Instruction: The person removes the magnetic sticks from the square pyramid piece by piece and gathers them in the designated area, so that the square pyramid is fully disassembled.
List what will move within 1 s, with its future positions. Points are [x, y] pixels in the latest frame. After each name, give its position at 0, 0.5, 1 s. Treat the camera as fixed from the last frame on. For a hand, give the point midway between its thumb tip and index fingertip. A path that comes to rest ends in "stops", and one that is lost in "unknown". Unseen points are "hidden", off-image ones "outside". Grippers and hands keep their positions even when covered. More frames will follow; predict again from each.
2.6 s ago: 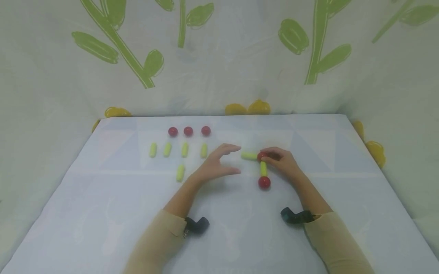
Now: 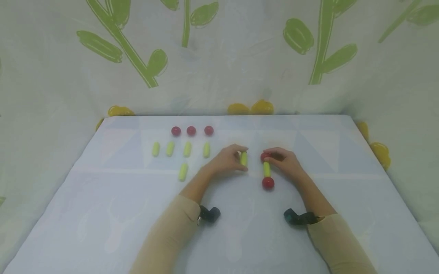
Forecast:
yellow-green magnetic stick: [244, 159] [228, 149] [203, 148]
left hand: [247, 159] [230, 149] [205, 147]

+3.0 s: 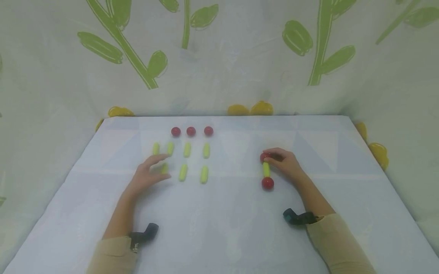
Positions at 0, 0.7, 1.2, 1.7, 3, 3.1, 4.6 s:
red magnetic ball: [268, 183] [268, 183] [268, 183] [264, 184] [248, 171] stops
red magnetic ball: [265, 158] [265, 158] [265, 158] [265, 159] [276, 170] stops
left hand: [168, 165] [205, 168] [244, 175] [267, 185] [252, 172] [252, 172] [249, 169]
right hand: [262, 156] [263, 156] [262, 157] [263, 158] [265, 171] stops

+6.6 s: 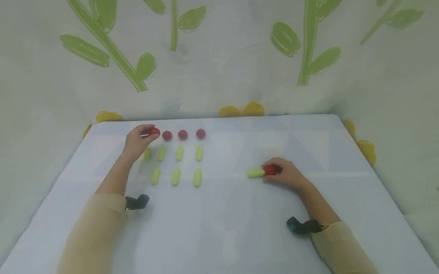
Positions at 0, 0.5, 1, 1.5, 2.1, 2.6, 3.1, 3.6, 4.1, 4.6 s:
left hand: [153, 130] [148, 130] [150, 133] [150, 133] [146, 131] [153, 132] [175, 146] [209, 159] [249, 171] [255, 174]

